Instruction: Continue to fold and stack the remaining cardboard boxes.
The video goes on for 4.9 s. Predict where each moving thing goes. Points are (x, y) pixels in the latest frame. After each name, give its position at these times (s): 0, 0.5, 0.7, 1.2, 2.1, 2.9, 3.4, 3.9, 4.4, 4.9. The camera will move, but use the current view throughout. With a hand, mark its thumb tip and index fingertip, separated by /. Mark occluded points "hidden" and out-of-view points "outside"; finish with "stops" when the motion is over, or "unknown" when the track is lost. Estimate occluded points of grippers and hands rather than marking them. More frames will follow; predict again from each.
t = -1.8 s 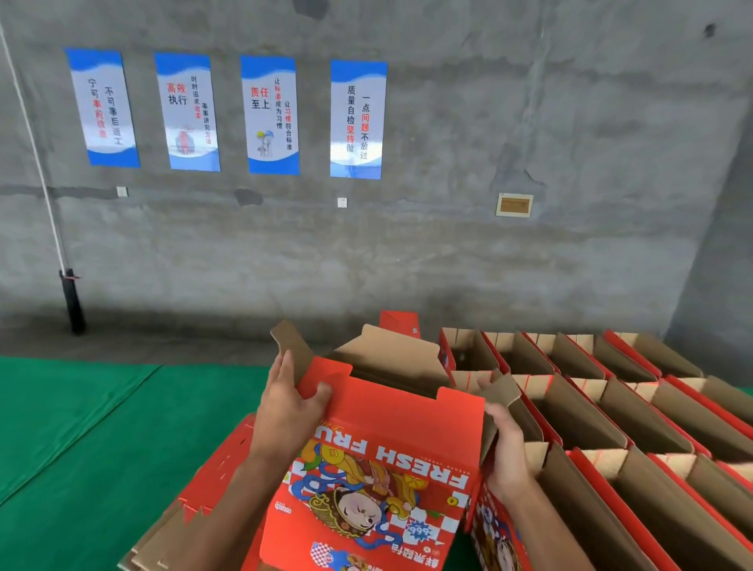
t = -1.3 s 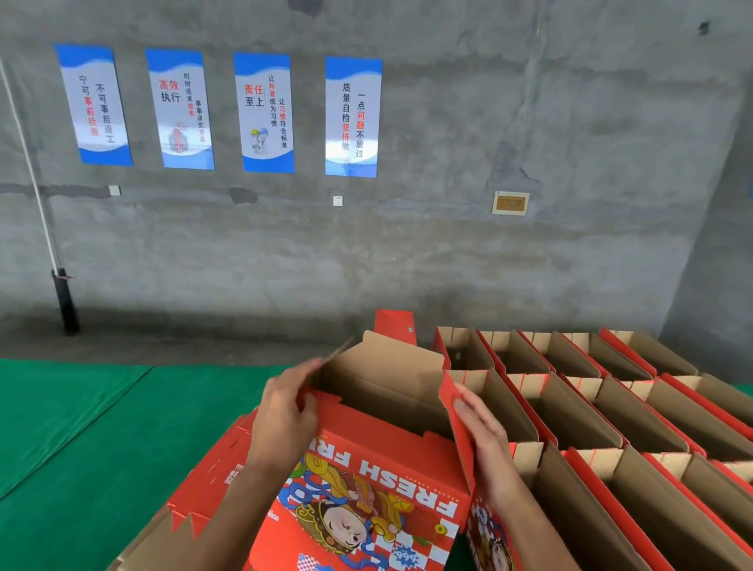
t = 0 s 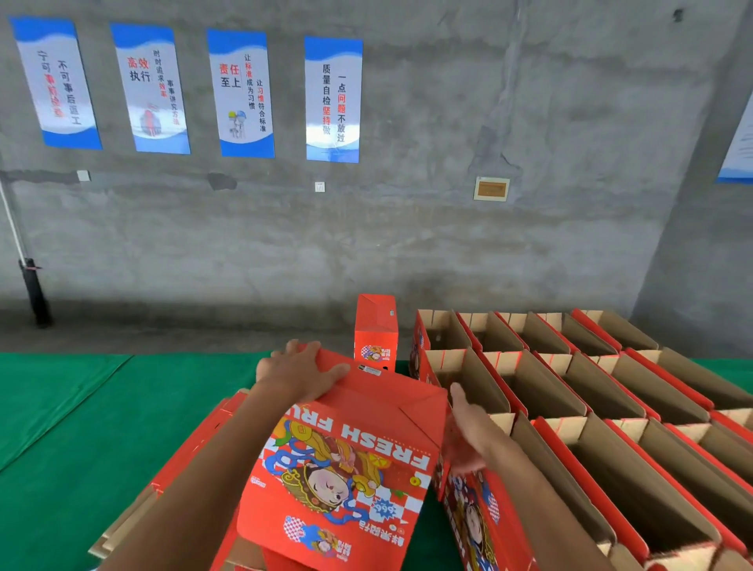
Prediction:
red Fresh Fruit cardboard box: (344, 459) (325, 456) (324, 425) (442, 301) (490, 331) stops
red Fresh Fruit cardboard box: (200, 447) (200, 447) (200, 447) (200, 447) (200, 447) (279, 500) (293, 467) (320, 490) (305, 491) (305, 469)
left hand: (349, 363)/(316, 341) (320, 355)/(289, 339) (304, 340)/(274, 328) (412, 310)/(391, 303) (439, 360)/(435, 341) (244, 496)/(191, 475) (208, 527)/(214, 469) (219, 511)/(219, 517) (185, 433)/(188, 456) (190, 367)/(184, 372)
right hand: (449, 385)/(438, 427) (407, 424)/(405, 452) (408, 399)/(405, 418) (470, 336)/(476, 303) (493, 369)/(495, 362) (365, 544)/(373, 546) (431, 449)/(420, 418) (447, 480)/(436, 432) (445, 457)/(441, 441) (423, 417)/(417, 395)

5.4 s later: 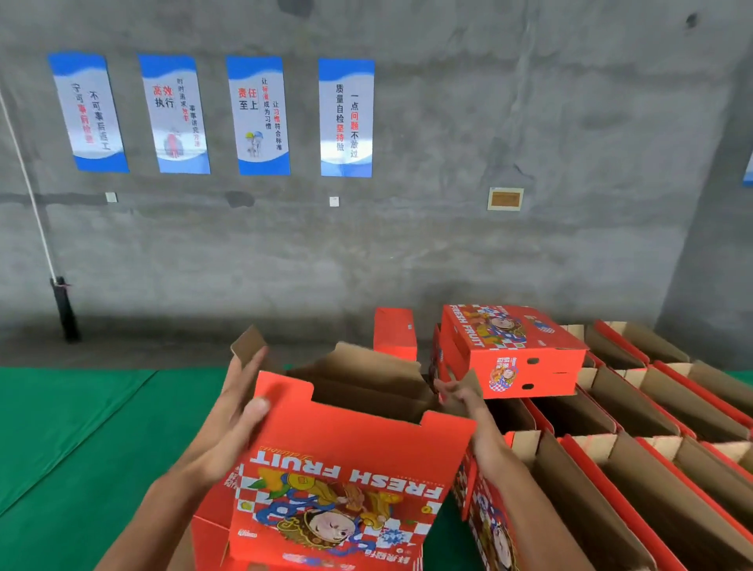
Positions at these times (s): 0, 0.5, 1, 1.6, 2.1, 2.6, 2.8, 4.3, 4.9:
red Fresh Fruit cardboard box: (347, 465) (346, 462) (350, 463) (343, 468) (343, 480) (335, 479) (330, 482) (626, 435) (602, 418)
left hand: (269, 392)/(270, 347) (285, 394)/(283, 333) (313, 383)/(321, 359) (318, 367)/(311, 352) (354, 382)/(329, 352) (313, 366)/(276, 370) (308, 367)/(274, 375) (611, 449)/(552, 406) (607, 464)/(542, 413)
right hand: (449, 399)/(437, 395) (428, 388)/(424, 367) (411, 390)/(410, 374) (401, 403)/(396, 390) (407, 393)/(418, 395) (427, 428)/(416, 493) (422, 444)/(412, 499) (636, 482)/(637, 463) (596, 470)/(617, 452)

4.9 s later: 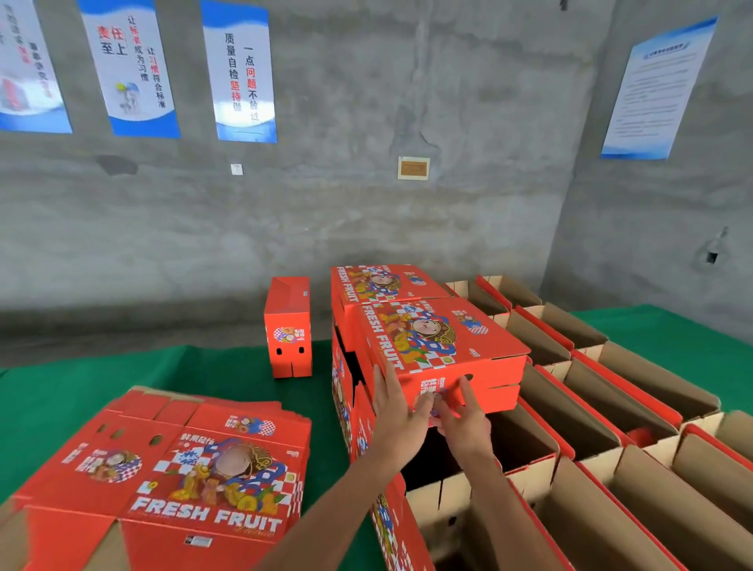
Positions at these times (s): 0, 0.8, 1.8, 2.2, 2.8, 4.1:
red Fresh Fruit cardboard box: (171, 477) (151, 502) (138, 452) (126, 430) (154, 464) (177, 453)
left hand: (432, 387)/(388, 353) (196, 495)/(179, 467) (43, 497)/(54, 497) outside outside/(45, 398) (117, 429)/(143, 357)
right hand: (434, 396)/(456, 379) (262, 518)/(270, 525) (262, 461)/(284, 410) (285, 376)/(288, 355) (308, 411)/(296, 391) (266, 391)/(252, 363)

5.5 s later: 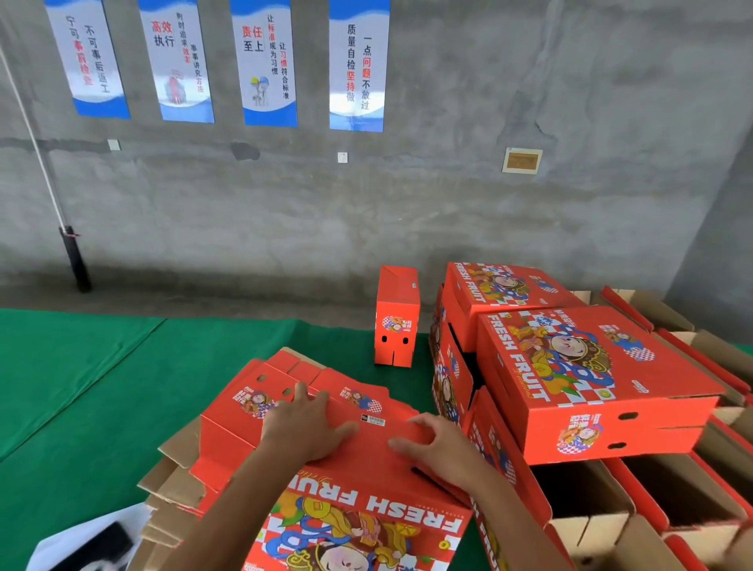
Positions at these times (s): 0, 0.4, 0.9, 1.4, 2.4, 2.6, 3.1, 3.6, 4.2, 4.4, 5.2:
red Fresh Fruit cardboard box: (359, 500) (345, 500) (342, 513) (382, 345) (585, 304) stops
red Fresh Fruit cardboard box: (265, 406) (265, 406) (265, 406) (265, 406) (265, 406) (265, 406) (299, 458) (304, 452) (324, 439) (343, 410) (337, 404)
left hand: (357, 422)/(323, 391) (326, 395)/(287, 386) (307, 389)/(291, 403) (304, 230)/(284, 242) (487, 374)/(480, 355) (394, 416)/(386, 394) (257, 449)/(209, 449) (258, 456)/(220, 446) (243, 394)/(232, 403) (229, 347)/(225, 363) (293, 354)/(240, 317)
right hand: (387, 438)/(405, 422) (449, 426)/(431, 497) (441, 493)/(440, 568) (505, 333)/(483, 333) (549, 366)/(538, 365) (435, 413)/(429, 409) (363, 526)/(367, 526) (353, 528)/(361, 505) (440, 448)/(434, 439) (455, 399)/(456, 386) (460, 360)/(472, 343)

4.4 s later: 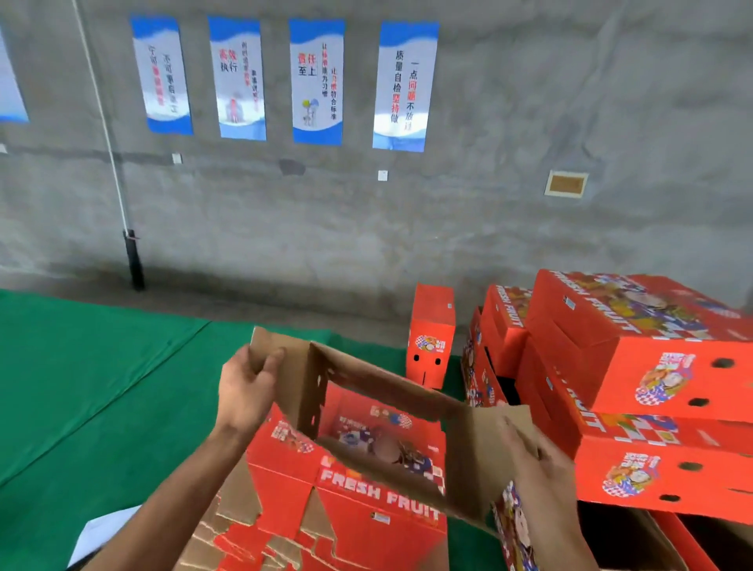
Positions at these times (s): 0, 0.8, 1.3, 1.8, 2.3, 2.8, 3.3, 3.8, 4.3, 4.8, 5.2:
red Fresh Fruit cardboard box: (388, 424) (381, 419) (393, 421) (403, 441) (403, 446) (388, 466) (377, 492) (369, 489) (362, 486) (368, 486) (398, 350)
left hand: (278, 352)/(273, 367) (336, 365)/(289, 325) (326, 388)/(324, 330) (349, 380)/(366, 331) (347, 390)/(374, 392) (357, 379)/(365, 384) (347, 402)/(354, 407) (340, 404)/(339, 394) (341, 377)/(333, 375) (331, 363)/(324, 374) (297, 281)/(303, 270)
right hand: (495, 424)/(496, 411) (500, 385)/(513, 368) (489, 392)/(481, 392) (462, 427)/(469, 397) (483, 380)/(462, 404) (432, 443)/(437, 422) (407, 467)/(425, 430) (463, 443)/(482, 476) (489, 470)/(448, 539) unknown

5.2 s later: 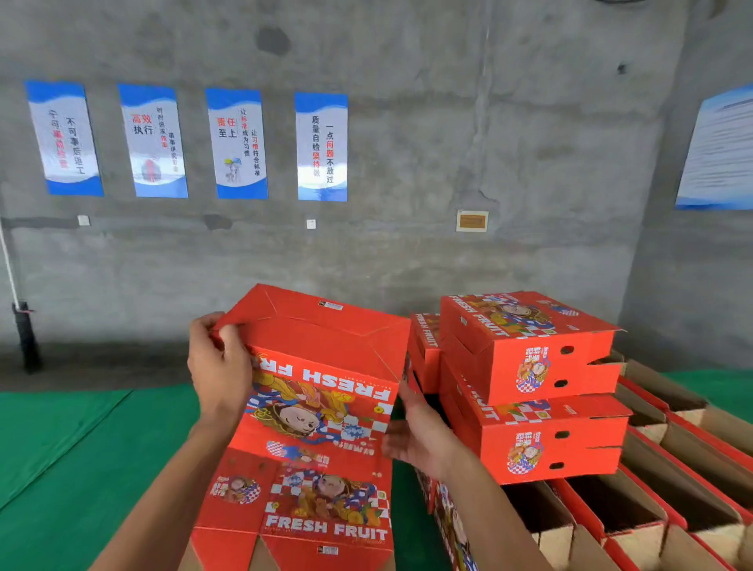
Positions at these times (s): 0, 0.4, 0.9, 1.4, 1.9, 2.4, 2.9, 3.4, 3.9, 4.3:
red Fresh Fruit cardboard box: (318, 377) (419, 284) outside outside (648, 359) (623, 367) (628, 378) stops
red Fresh Fruit cardboard box: (294, 506) (294, 506) (294, 506) (294, 506) (294, 506) (294, 506) (294, 506) (294, 506) (121, 499) (126, 512)
left hand: (223, 329)/(228, 319) (318, 282)/(303, 256) (727, 294)/(661, 256) outside/(707, 351) (640, 402)/(608, 365) (645, 403)/(611, 390) (550, 344)/(546, 335) (248, 563)/(229, 514) (209, 547)/(208, 525) (212, 478)/(212, 491)
right hand: (391, 377)/(376, 402) (497, 301)/(520, 260) (749, 375)/outside outside (639, 408)/(671, 375) (625, 414)/(623, 401) (541, 332)/(533, 330) (313, 570)/(328, 538) outside/(326, 553) (329, 570)/(363, 513)

